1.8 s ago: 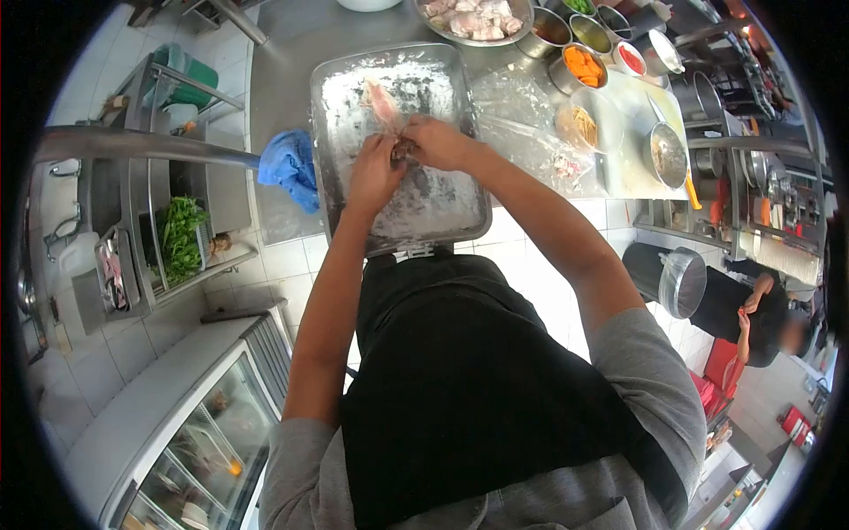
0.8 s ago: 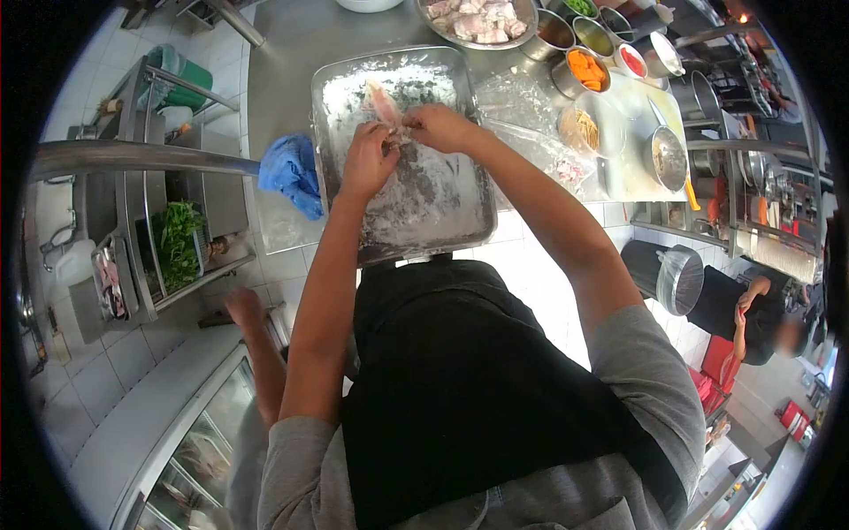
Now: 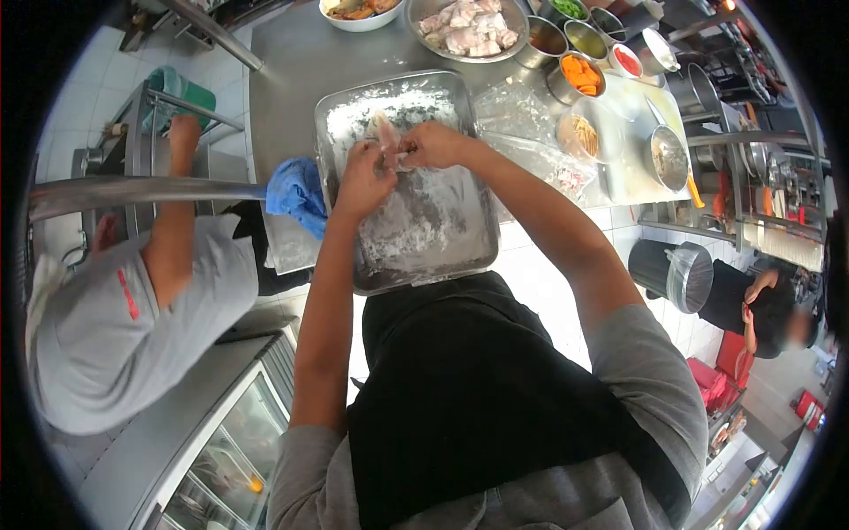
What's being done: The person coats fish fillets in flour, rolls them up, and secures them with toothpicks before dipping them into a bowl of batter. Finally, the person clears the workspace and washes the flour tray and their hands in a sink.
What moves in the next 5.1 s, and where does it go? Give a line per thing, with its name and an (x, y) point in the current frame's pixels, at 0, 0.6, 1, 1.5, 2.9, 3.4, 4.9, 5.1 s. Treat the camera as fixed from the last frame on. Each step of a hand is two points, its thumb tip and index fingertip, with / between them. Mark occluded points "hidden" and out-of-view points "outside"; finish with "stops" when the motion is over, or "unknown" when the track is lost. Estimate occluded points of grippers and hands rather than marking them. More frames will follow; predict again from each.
raw fish fillet: (387, 138) (385, 139) (385, 131) (380, 127) (398, 191) (436, 203) (455, 190) (451, 188)
left hand: (388, 168)/(384, 144) (382, 153)/(380, 139) (378, 140)/(377, 125) (327, 147)/(311, 125) (377, 202)/(371, 190) (431, 211)/(430, 192) (457, 194)/(447, 183) (452, 193)/(441, 181)
right hand: (407, 160)/(405, 148) (398, 157)/(388, 136) (393, 138)/(390, 118) (385, 142)/(388, 122) (408, 189)/(400, 182) (457, 198)/(444, 186) (583, 132)/(583, 126) (604, 131)/(604, 124)

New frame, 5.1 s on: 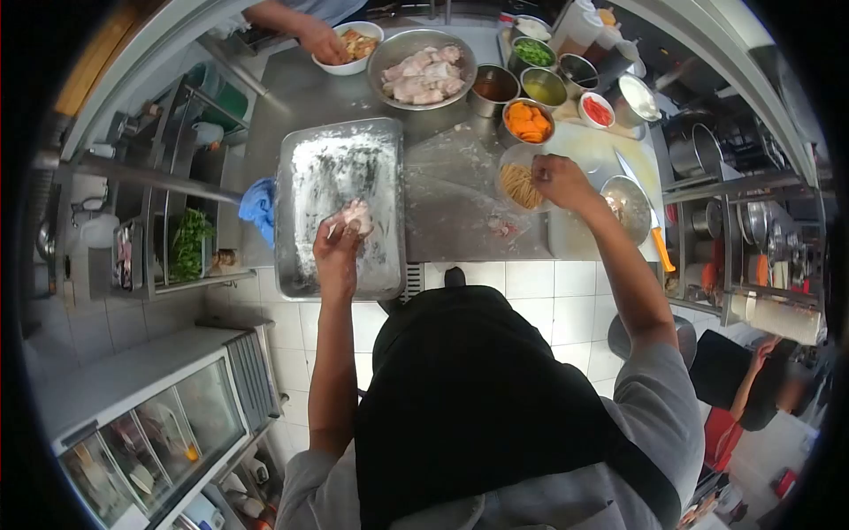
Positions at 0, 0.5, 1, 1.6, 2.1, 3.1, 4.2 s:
raw fish fillet: (354, 217) (318, 218) (291, 232) (299, 230) (344, 198) hidden hidden
clear plastic sheet: (467, 189) (467, 189) (467, 189) (467, 189) (467, 189) (468, 194) (459, 207)
wooden toothpick: hidden (348, 233) (307, 247) (317, 237) (361, 209) hidden hidden
left hand: (354, 222)/(347, 210) (321, 227)/(315, 207) (294, 242)/(289, 222) (299, 241)/(294, 221) (341, 207)/(339, 187) (447, 189)/(446, 179) (440, 199)/(444, 185)
right hand: (536, 177)/(540, 170) (357, 240)/(359, 228) (309, 252)/(318, 246) (316, 244)/(323, 242) (362, 216)/(368, 216) (500, 230)/(511, 231) (504, 236)/(498, 239)

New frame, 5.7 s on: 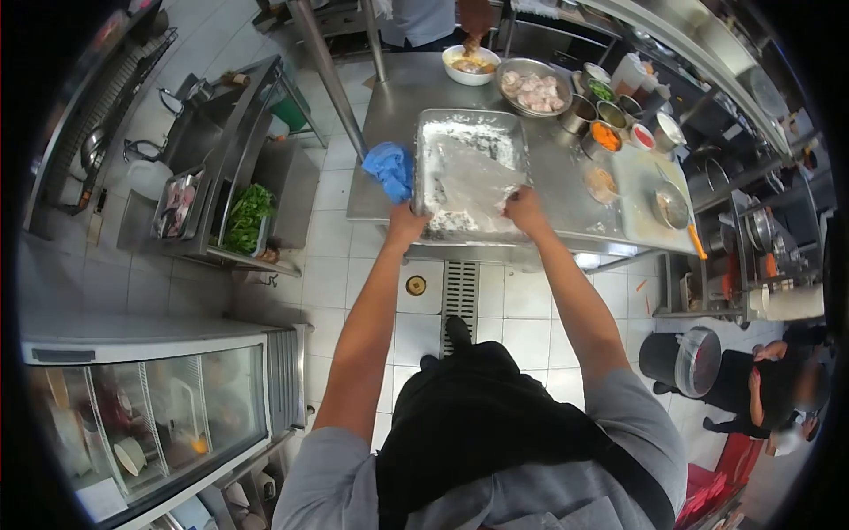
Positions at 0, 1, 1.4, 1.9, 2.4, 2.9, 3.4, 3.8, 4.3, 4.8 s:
metal flour tray: (472, 175) (252, 218) (234, 149) (221, 133) (213, 144) (223, 154) (231, 147) stops
clear plastic sheet: (475, 185) (218, 211) (226, 146) (214, 73) (244, 36) (255, 71) stops
chrome faucet handle: hidden hidden hidden hidden (182, 109) (194, 92) (186, 107) stops
left hand: (423, 209)/(419, 204) (214, 276)/(218, 280) (196, 197)/(197, 199) (198, 159)/(201, 160) (203, 163)/(205, 164) (219, 168)/(221, 173) (188, 135)/(196, 130) (206, 128)/(205, 126) (199, 126)/(203, 124) (193, 117)/(196, 117)
right hand: (502, 203)/(506, 197) (255, 209)/(251, 180) (229, 150)/(231, 134) (215, 58)/(212, 55) (241, 23)/(242, 22) (193, 86)/(189, 86) (188, 119)/(189, 124) (191, 116)/(189, 122) (198, 114)/(196, 124) (190, 114)/(194, 120)

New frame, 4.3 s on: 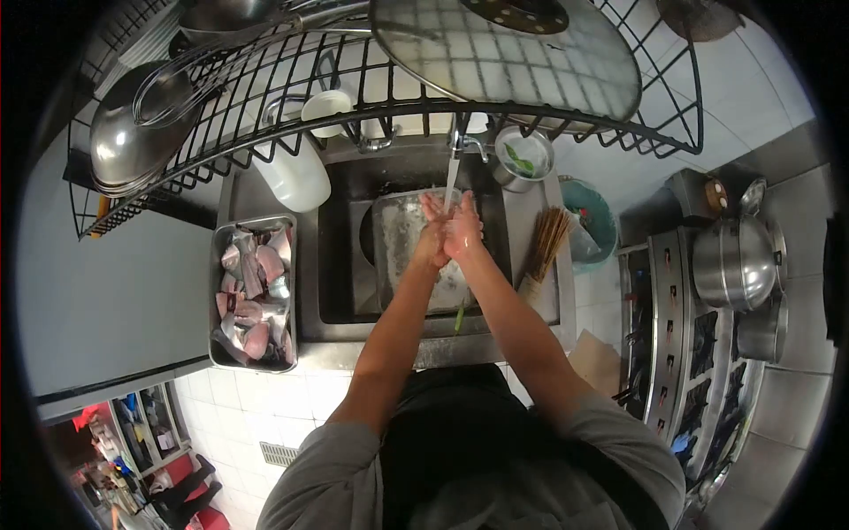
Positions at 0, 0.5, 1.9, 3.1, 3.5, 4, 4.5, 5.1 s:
left hand: (437, 202)/(449, 200) (442, 196)/(453, 189) (451, 184)/(451, 195) (434, 174)/(448, 172) (441, 212)/(441, 211) (430, 194)/(444, 199) (423, 262)/(427, 237) (268, 421)/(276, 430)
right hand: (458, 195)/(438, 195) (449, 184)/(452, 178) (462, 166)/(452, 166) (448, 173)/(436, 175) (455, 165)/(451, 152) (438, 185)/(429, 188) (480, 150)/(477, 153) (370, 270)/(373, 266)

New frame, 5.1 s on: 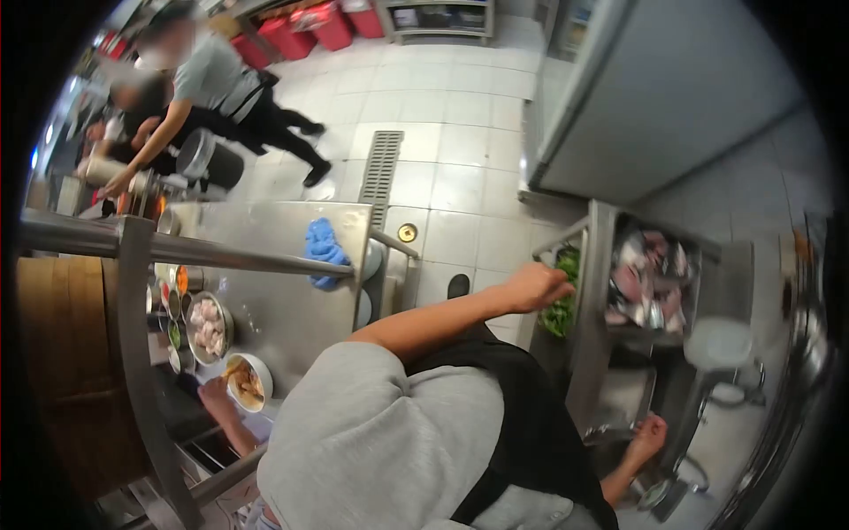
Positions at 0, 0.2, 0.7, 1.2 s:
blue cloth: (325, 252) (325, 252) (323, 252) (313, 236)
left hand: (569, 288)/(550, 285) (444, 221)/(433, 196) (341, 231)/(305, 230) (303, 236)/(293, 241)
right hand: (650, 413)/(650, 414) (553, 283)/(557, 257) (452, 123)/(447, 119) (306, 202)/(288, 208)

